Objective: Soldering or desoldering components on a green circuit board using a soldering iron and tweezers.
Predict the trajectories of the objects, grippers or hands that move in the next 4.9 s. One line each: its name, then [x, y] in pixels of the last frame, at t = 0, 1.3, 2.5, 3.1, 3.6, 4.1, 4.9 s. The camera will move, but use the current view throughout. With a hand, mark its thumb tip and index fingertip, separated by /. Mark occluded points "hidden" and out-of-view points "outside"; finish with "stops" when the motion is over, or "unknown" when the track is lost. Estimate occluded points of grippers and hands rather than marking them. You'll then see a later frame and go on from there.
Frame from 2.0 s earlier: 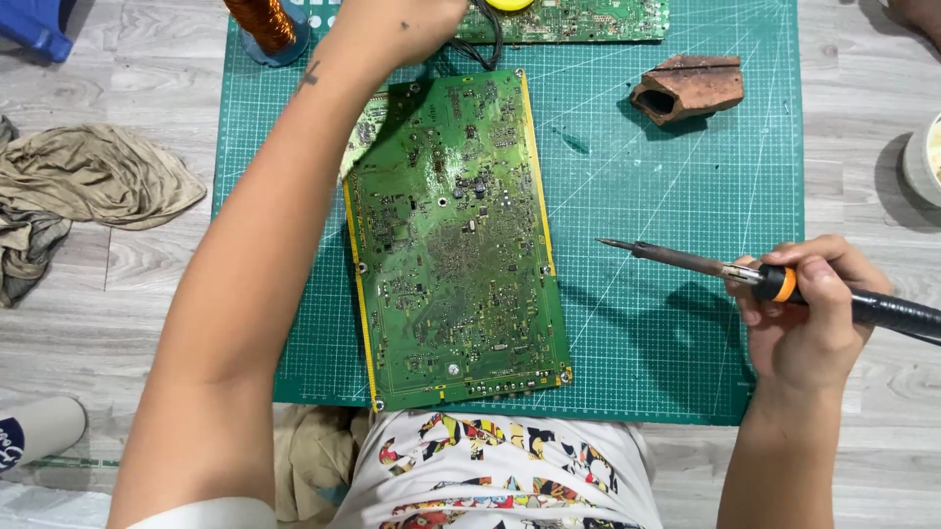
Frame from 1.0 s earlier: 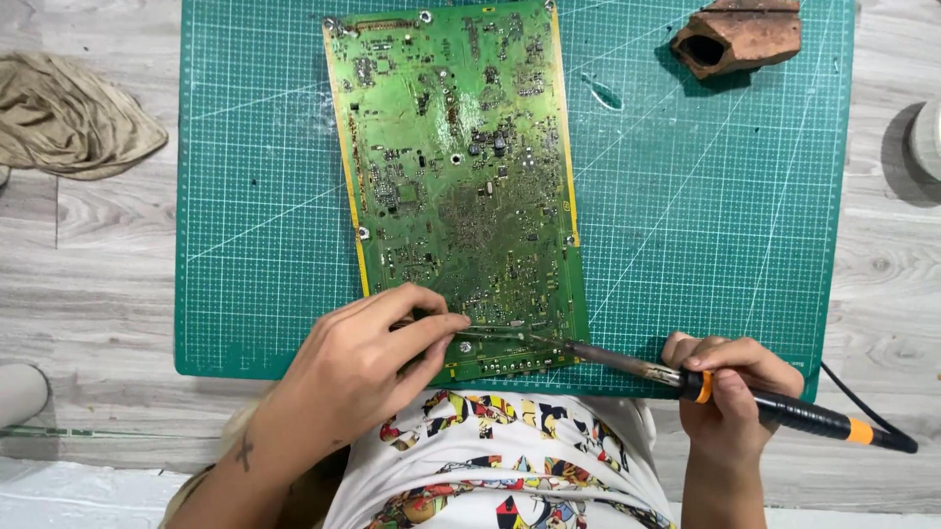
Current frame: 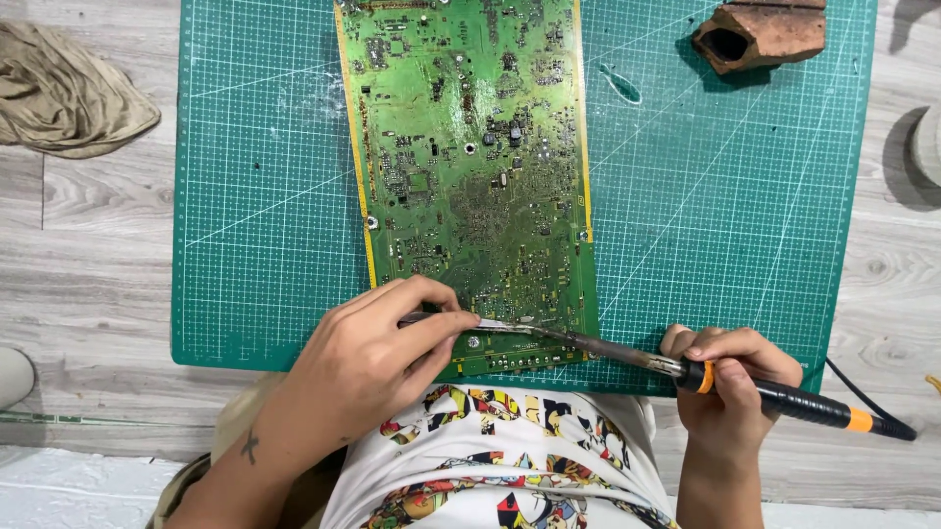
black and orange soldering iron: [707, 378] [703, 371] [725, 371] [746, 371] [745, 372] [733, 374] [851, 410]
metal tweezers: [473, 323] [472, 316] hidden hidden hidden [392, 410] [382, 467]
large green circuit board with yellow edges: [472, 182] [472, 182] [472, 182] [472, 182] [472, 182] [472, 182] [494, 204]
left hand: [447, 342]/[468, 325] [448, 332]/[465, 314] outside unknown
right hand: [723, 365]/[702, 360] [718, 357]/[696, 355] [737, 359]/[716, 353] [761, 358]/[740, 353] [761, 362]/[738, 357] [743, 362]/[724, 354] [873, 387]/[841, 389]

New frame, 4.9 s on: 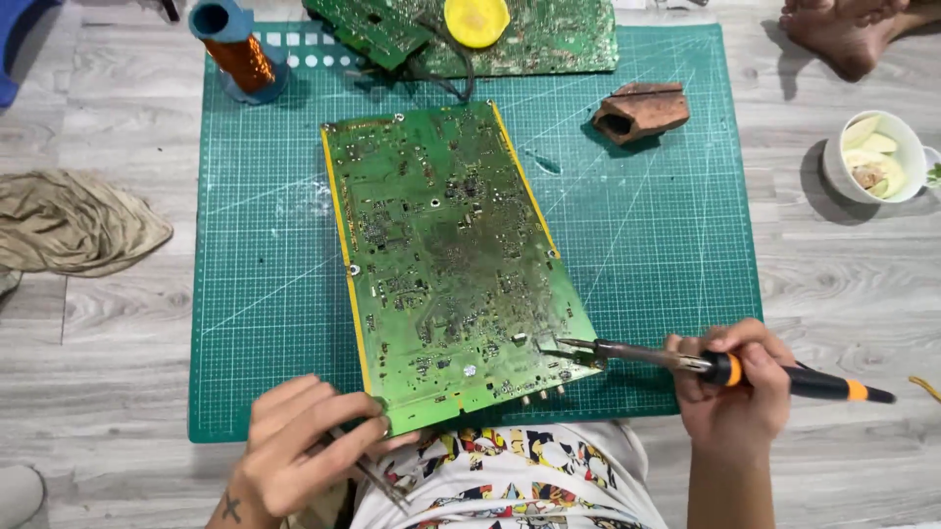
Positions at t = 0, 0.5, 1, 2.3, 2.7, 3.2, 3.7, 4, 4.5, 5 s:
black and orange soldering iron: [732, 370] [806, 381] [784, 370] [787, 362] [777, 362] [765, 337] [749, 329] [741, 332] [738, 331] [734, 333]
metal tweezers: [368, 469] [375, 489] [397, 496] [397, 497] [411, 494] [459, 469] [499, 447] [501, 447] [503, 445] [491, 411]
large green circuit board with yellow edges: [448, 257] [462, 262] [467, 264] [467, 263] [474, 266] [484, 249] stops
left hand: [408, 432]/[386, 428] [435, 446]/[404, 440] [454, 457]/[424, 452] [449, 454]/[423, 451] [462, 455]/[439, 446] [505, 432]/[507, 424] [518, 412]/[514, 405] [519, 411]/[512, 408] [519, 413]/[511, 407] [514, 438]/[509, 391]
right hand: [744, 350]/[718, 354] [831, 368]/[793, 358] [810, 352]/[776, 347] [813, 343]/[775, 338] [796, 340]/[763, 339] [780, 315]/[753, 319] [765, 306]/[740, 314] [756, 310]/[732, 315] [754, 309]/[730, 315] [748, 310]/[724, 316]

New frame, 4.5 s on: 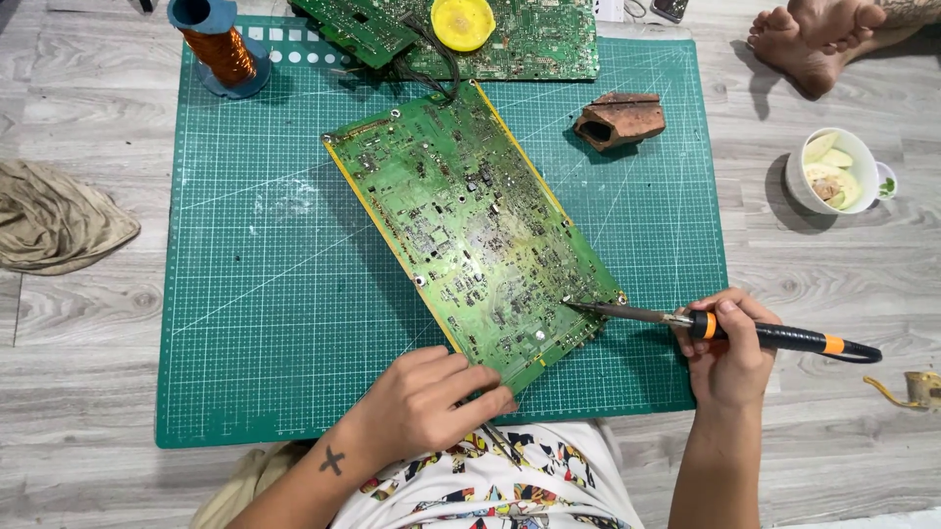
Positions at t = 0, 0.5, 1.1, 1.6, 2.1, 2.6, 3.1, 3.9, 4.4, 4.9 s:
metal tweezers: [494, 435] [482, 402] [528, 305] [538, 306] [535, 304] [536, 304] [537, 305] [539, 308] hidden hidden
left hand: [509, 403]/[502, 398] [504, 428]/[499, 383] [500, 312]/[512, 292] [499, 308]/[507, 298] [498, 312]/[507, 301] [496, 315]/[503, 306] [492, 314]/[494, 306] [501, 321]/[506, 311] [502, 334]/[516, 303] [503, 332]/[514, 303]
right hand: [725, 304]/[704, 310] [720, 305]/[698, 311] [717, 307]/[698, 313] [717, 309]/[730, 316] stops

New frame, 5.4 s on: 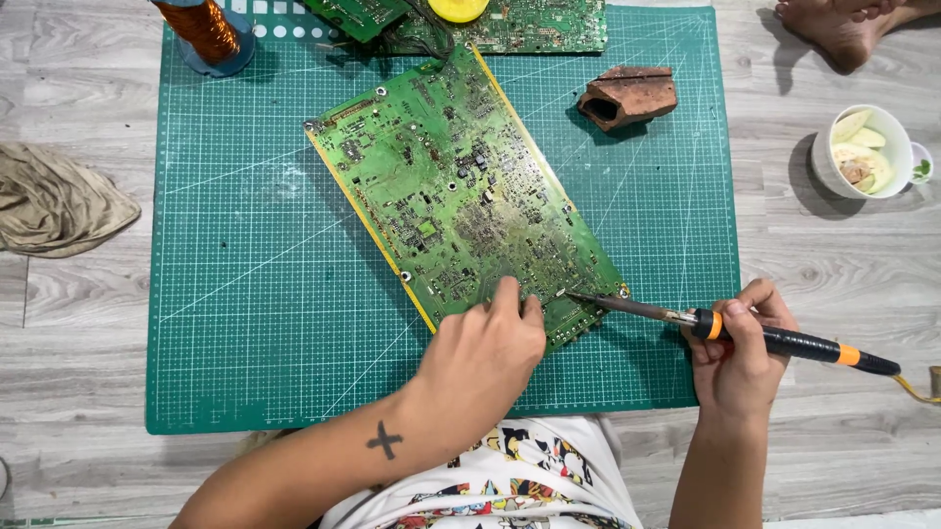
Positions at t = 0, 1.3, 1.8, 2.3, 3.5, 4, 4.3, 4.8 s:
black and orange soldering iron: [716, 325] [702, 325] [617, 324] [547, 347] [497, 350] [499, 351] [495, 354] [472, 378]
metal tweezers: hidden [426, 379] [304, 340] [240, 223] [229, 222] stops
large green circuit board with yellow edges: [465, 219] [465, 228] [445, 234] [432, 233] [444, 233] [449, 240] stops
left hand: [504, 318]/[511, 302] [452, 406]/[387, 281] [314, 360]/[318, 268] [244, 245]/[248, 182] [257, 247]/[256, 223] [258, 247]/[256, 224] [257, 248]/[255, 224] [264, 272]/[260, 216]
right hand: [733, 304]/[744, 313] [718, 304]/[723, 310] [624, 301]/[631, 306] [555, 337]/[548, 325] [497, 353]/[498, 335] [500, 348]/[502, 336] [496, 358]/[497, 339] [470, 381]/[472, 367]

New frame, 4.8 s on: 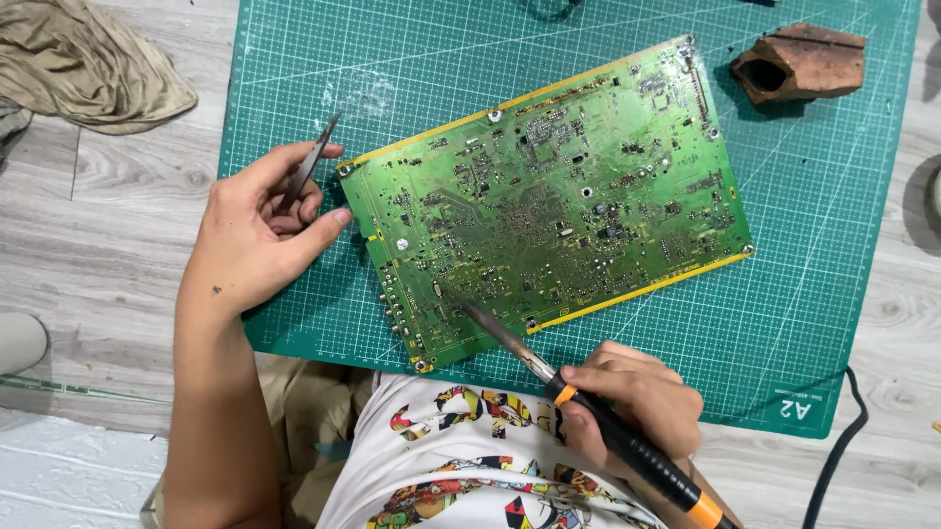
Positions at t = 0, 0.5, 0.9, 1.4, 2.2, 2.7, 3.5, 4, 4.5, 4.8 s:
black and orange soldering iron: [566, 394] [564, 406] [571, 403] [584, 392] [581, 391] [580, 387] stops
metal tweezers: [309, 165] [311, 173] [312, 178] [312, 177] [318, 184] [321, 181] [312, 180] [310, 182] [312, 187] [332, 222]
left hand: [339, 222]/[340, 154] [347, 254]/[342, 167] [349, 256]/[343, 171] [351, 257]/[343, 170] [349, 262]/[343, 174] [342, 253]/[343, 169] [331, 226]/[326, 170] [326, 209]/[315, 171] [327, 214]/[318, 166] [345, 277]/[338, 263]
right hand: [563, 398]/[568, 381] [566, 404]/[566, 391] [575, 402]/[575, 392] [591, 393]/[590, 377] [588, 392]/[584, 374] [586, 389]/[584, 370] [592, 387]/[589, 370] [592, 390]/[589, 370] [589, 387]/[587, 367] [583, 384]/[584, 366]

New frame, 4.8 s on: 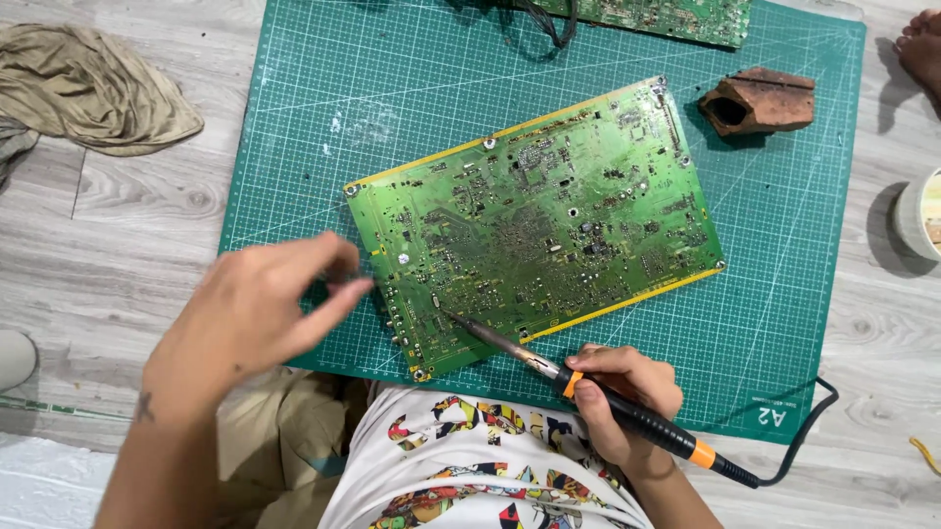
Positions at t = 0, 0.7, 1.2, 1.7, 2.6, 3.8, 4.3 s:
black and orange soldering iron: [573, 384] [573, 392] [585, 390] [577, 393] [575, 395] [585, 371] [593, 370]
metal tweezers: [346, 230] [394, 310] [396, 317] [397, 317] [398, 314] [393, 311] [368, 302]
left hand: [357, 281]/[351, 268] [383, 312]/[376, 314] [383, 323]/[382, 318] [384, 320]/[383, 321] [386, 320]/[382, 313] [380, 316]/[373, 307] [363, 302]/[363, 284]
right hand: [576, 384]/[578, 367] [579, 392]/[577, 375] [595, 387]/[591, 370] [585, 391]/[582, 376] [574, 396]/[578, 380] [596, 368]/[587, 353] [607, 368]/[595, 352]

